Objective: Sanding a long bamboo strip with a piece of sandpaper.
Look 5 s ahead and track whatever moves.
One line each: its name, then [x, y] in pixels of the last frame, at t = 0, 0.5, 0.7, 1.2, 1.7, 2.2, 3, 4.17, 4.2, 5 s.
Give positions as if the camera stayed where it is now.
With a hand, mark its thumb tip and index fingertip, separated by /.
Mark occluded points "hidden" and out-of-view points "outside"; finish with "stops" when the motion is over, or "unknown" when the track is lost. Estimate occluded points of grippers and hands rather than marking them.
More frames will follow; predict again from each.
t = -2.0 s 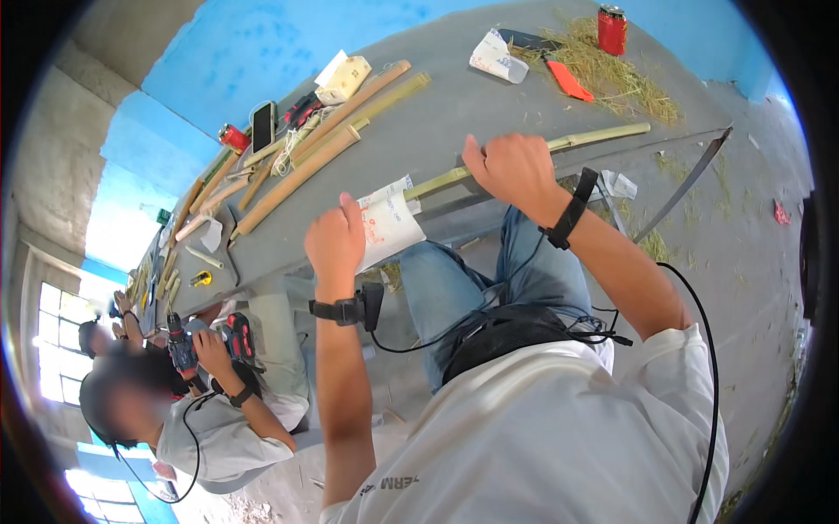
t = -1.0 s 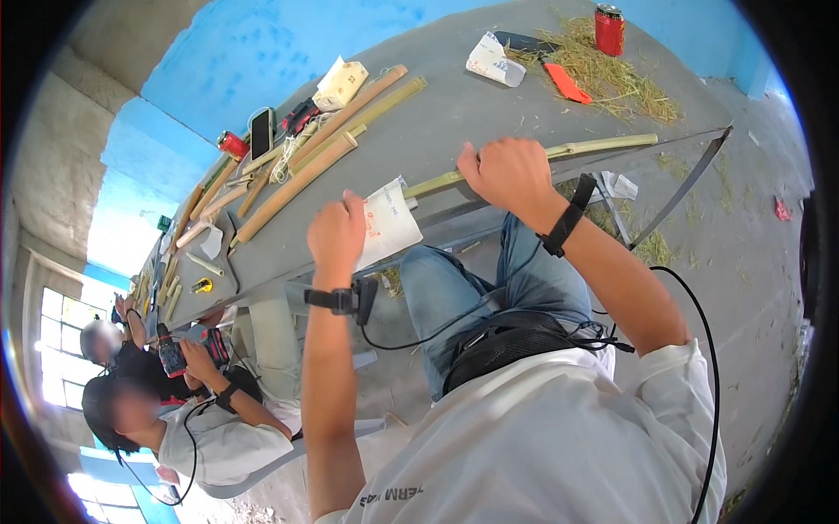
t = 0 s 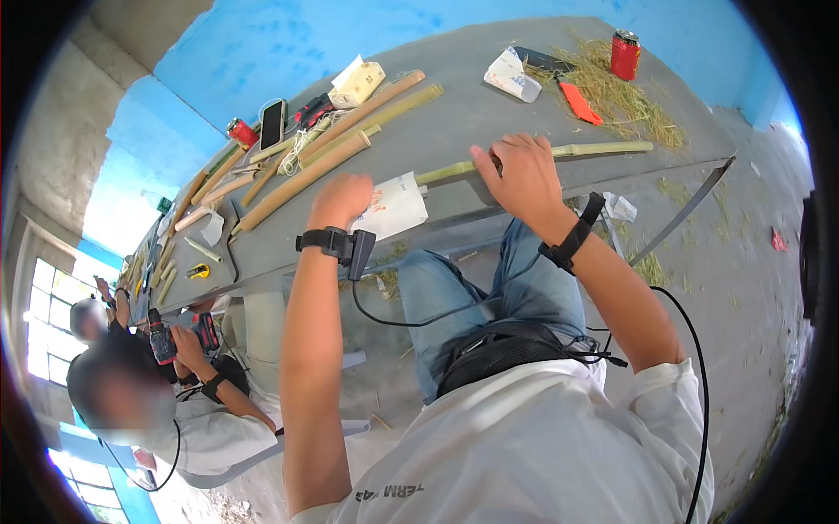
left hand: [362, 189]/[359, 194] [362, 190]/[360, 195] [364, 191]/[362, 195] [363, 180]/[358, 202] [363, 173]/[359, 195] [363, 185]/[367, 212] [365, 181]/[363, 210] [365, 170]/[359, 198] [368, 171]/[361, 199] [371, 173]/[366, 203]
right hand: [479, 156]/[499, 168] [475, 158]/[494, 160] [478, 157]/[493, 152] [481, 158]/[495, 153] [477, 161]/[497, 154] [475, 164]/[496, 155] [476, 165]/[496, 158] [471, 166]/[494, 165] [471, 166]/[494, 164] [475, 164]/[502, 174]

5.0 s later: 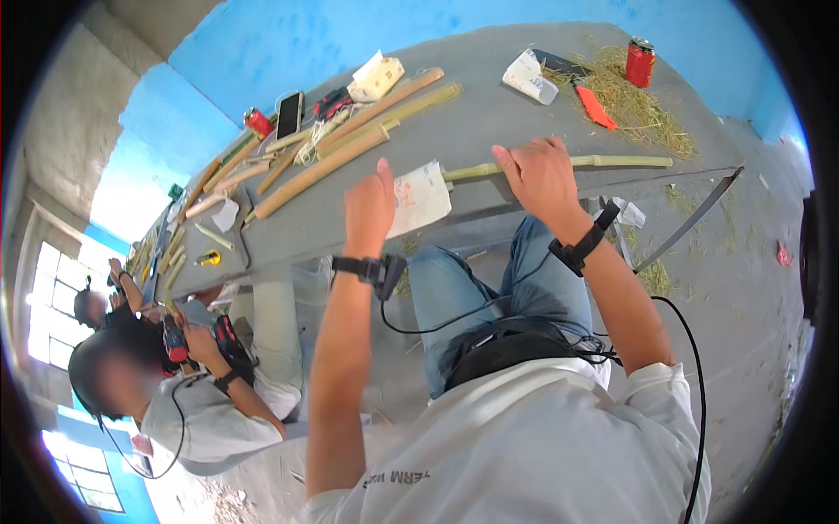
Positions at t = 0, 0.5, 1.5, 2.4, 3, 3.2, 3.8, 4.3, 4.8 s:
long green bamboo strip: [527, 164] [528, 156] [527, 160] [517, 167] [505, 170] [504, 173] [512, 172] stops
white-backed sandpaper sheet: [412, 200] [416, 203] [420, 204] [429, 203] [445, 205] [440, 207] stops
left hand: [390, 166]/[383, 195] [397, 178]/[388, 197] [398, 172]/[392, 193] [405, 166]/[397, 197] [409, 169]/[410, 196] stops
right hand: [493, 161]/[518, 173] [484, 170]/[510, 166] [484, 171]/[513, 173] [487, 173]/[512, 165] [492, 179]/[517, 166] [489, 180]/[513, 170] [487, 177]/[516, 175] [485, 186]/[516, 176] [486, 185]/[515, 173]

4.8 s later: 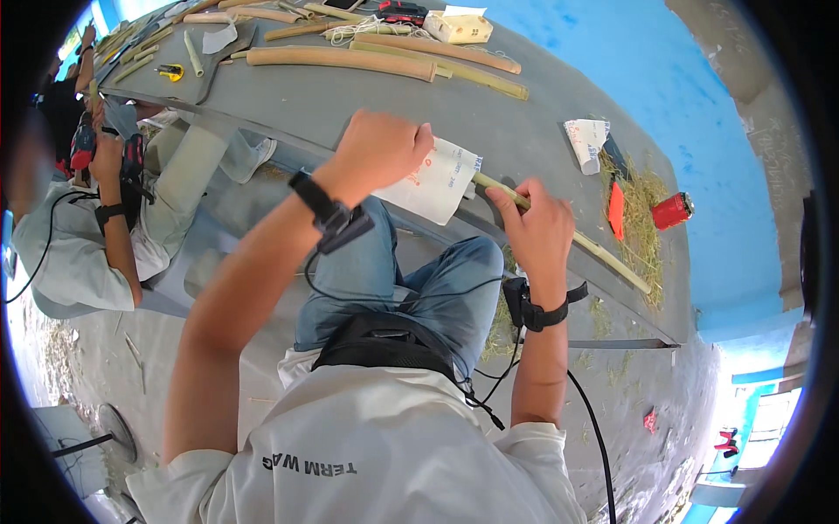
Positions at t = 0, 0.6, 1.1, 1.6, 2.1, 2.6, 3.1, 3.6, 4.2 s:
left hand: [427, 123]/[405, 145] [437, 123]/[411, 144] [439, 128]/[416, 147] [436, 131]/[419, 147] [434, 135]/[420, 155] [441, 140]/[421, 155] [439, 138]/[415, 161] [434, 142]/[413, 164] [438, 134]/[413, 150]
right hand: [490, 194]/[521, 205] [495, 187]/[519, 216] [497, 185]/[520, 218] [487, 190]/[520, 211] [492, 187]/[520, 209] [481, 200]/[517, 218] [483, 198]/[521, 214] [480, 198]/[522, 214] [475, 202]/[514, 215]

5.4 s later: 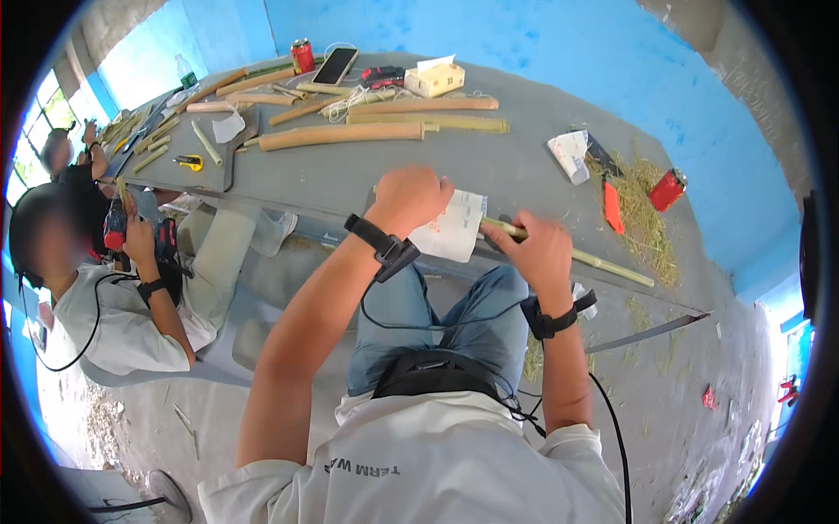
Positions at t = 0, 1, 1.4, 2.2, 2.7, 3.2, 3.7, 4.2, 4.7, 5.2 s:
white-backed sandpaper sheet: [448, 224] [446, 225] [447, 225] [448, 223] [449, 224] [449, 225] [438, 225] [421, 218] [449, 228] [449, 224]
left hand: [443, 178]/[424, 206] [438, 187]/[422, 210] [438, 187]/[422, 209] [440, 177]/[424, 203] [440, 177]/[423, 203] [440, 177]/[423, 205] [433, 183]/[408, 205] [422, 175]/[393, 199] [465, 190]/[441, 213] [458, 190]/[434, 212]
right hand: [483, 232]/[520, 235] [483, 234]/[522, 238] [482, 235]/[521, 238] [485, 230]/[520, 238] [484, 231]/[522, 239] [484, 231]/[522, 239] [484, 231]/[518, 239] [487, 229]/[519, 237] [488, 228]/[520, 238] [501, 216]/[517, 239]

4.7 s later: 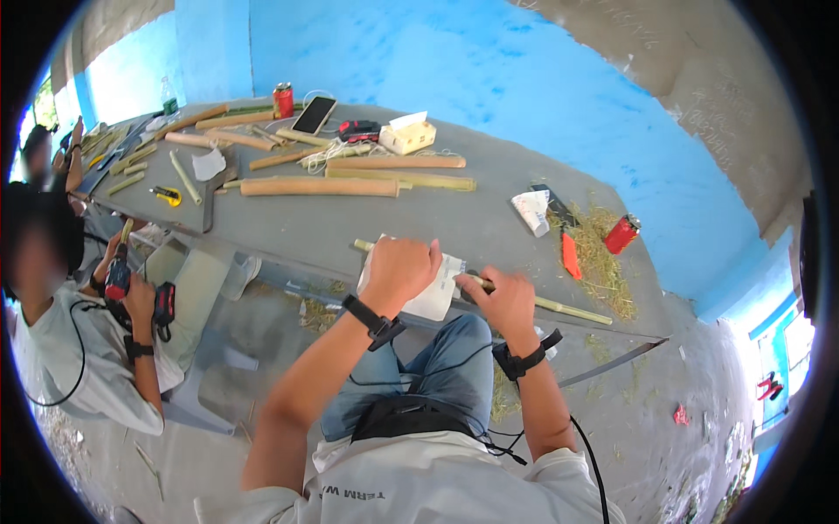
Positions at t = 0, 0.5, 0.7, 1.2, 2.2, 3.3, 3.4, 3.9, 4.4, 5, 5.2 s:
white-backed sandpaper sheet: [422, 282] [421, 277] [421, 278] [419, 277] [381, 272] [387, 269] stops
left hand: [438, 246]/[414, 267] [430, 246]/[407, 266] [428, 246]/[406, 266] [426, 245]/[404, 264] [385, 246]/[362, 260] [386, 241]/[366, 261] stops
right hand: [458, 281]/[487, 289] [470, 270]/[484, 289] stops

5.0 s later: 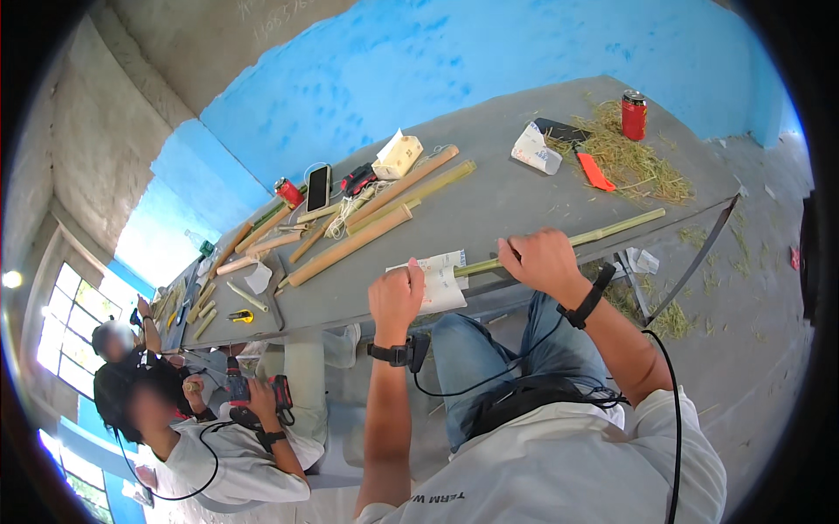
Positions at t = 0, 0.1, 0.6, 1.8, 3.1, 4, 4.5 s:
white-backed sandpaper sheet: [433, 283] [433, 283] [433, 283] [436, 281] [444, 276] [456, 280] [413, 289]
left hand: [416, 263]/[415, 288] [415, 262]/[415, 288] [415, 262]/[416, 287] [422, 270]/[417, 291] [437, 260]/[433, 286] [448, 259]/[438, 286] [409, 264]/[393, 288]

